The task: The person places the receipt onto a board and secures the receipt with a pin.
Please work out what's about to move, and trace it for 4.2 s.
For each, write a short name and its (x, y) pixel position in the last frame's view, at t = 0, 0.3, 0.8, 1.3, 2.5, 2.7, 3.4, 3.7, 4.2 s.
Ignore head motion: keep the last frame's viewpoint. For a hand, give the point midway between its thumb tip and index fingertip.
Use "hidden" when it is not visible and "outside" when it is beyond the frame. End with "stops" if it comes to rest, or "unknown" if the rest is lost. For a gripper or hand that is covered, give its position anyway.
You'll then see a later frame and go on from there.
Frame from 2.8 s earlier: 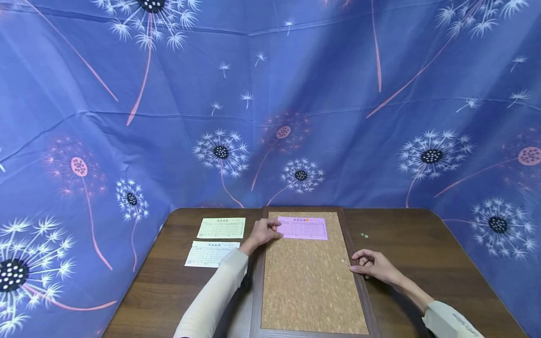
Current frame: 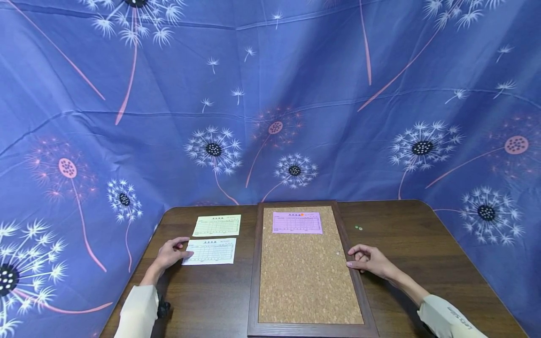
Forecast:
white paper receipt: (210, 252) (209, 252) (209, 251) (208, 252) (207, 256) (207, 254) (219, 246) (230, 245) (249, 245)
left hand: (193, 249) (193, 252) (193, 250) (192, 252) (189, 257) (189, 257) (199, 250) (211, 248) (229, 244)
right hand: (356, 262) (356, 262) (356, 262) (356, 262) (355, 262) (355, 262) (354, 257) (349, 255) (333, 250)

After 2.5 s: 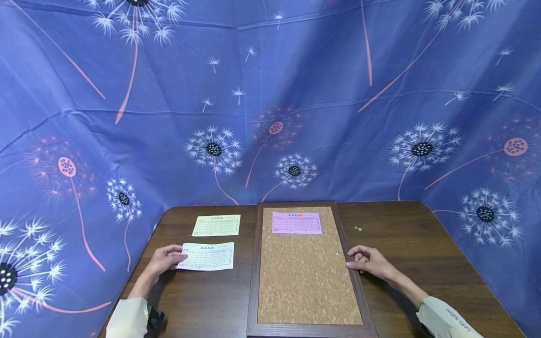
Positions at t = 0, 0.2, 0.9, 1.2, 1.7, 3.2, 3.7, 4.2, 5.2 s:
white paper receipt: (206, 256) (207, 254) (218, 246) (230, 245) (249, 245) (285, 254) (290, 256) (293, 257) (300, 250)
left hand: (188, 257) (188, 257) (198, 250) (210, 248) (229, 244) (263, 249) (268, 254) (270, 255) (279, 249)
right hand: (355, 263) (355, 262) (354, 258) (349, 255) (333, 251) (316, 251) (322, 251) (325, 252) (330, 247)

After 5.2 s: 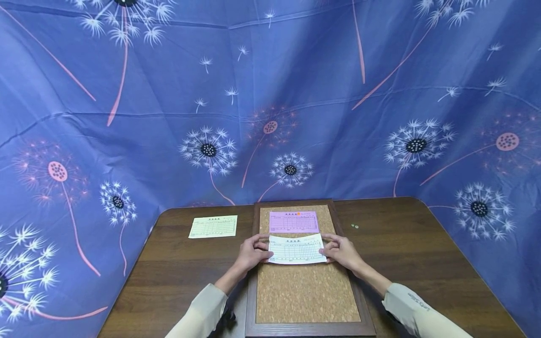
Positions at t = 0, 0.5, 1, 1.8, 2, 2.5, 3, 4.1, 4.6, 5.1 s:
right hand: (326, 246) (326, 245) (325, 246) (329, 246) (332, 247) (345, 249) (358, 257) (367, 236) stops

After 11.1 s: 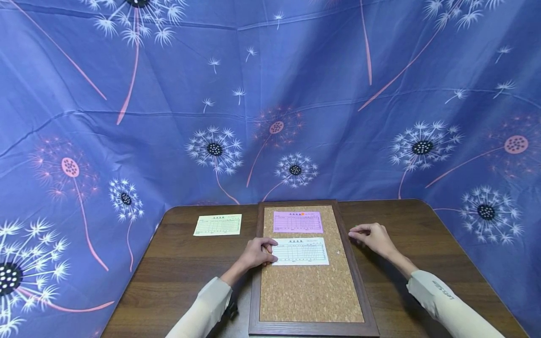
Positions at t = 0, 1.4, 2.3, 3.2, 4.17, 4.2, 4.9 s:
pale round thumbtack: (349, 232) (305, 238) stops
right hand: (357, 235) (310, 241) stops

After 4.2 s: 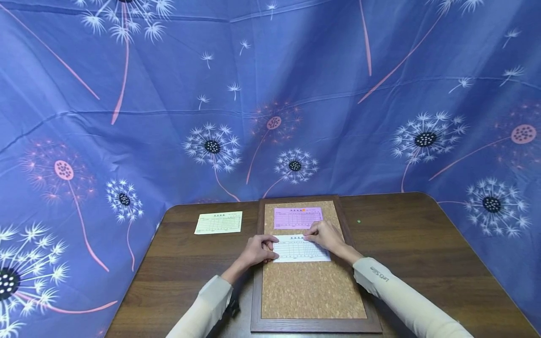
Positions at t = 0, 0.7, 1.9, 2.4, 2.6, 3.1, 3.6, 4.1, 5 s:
left hand: (284, 252) (283, 252) (283, 252) (283, 251) (283, 252) (283, 252) (283, 251) (282, 252) (245, 246)
right hand: (311, 239) (312, 237) (311, 240) (311, 241) (313, 242) (329, 245) (348, 249) (356, 257) (357, 259)

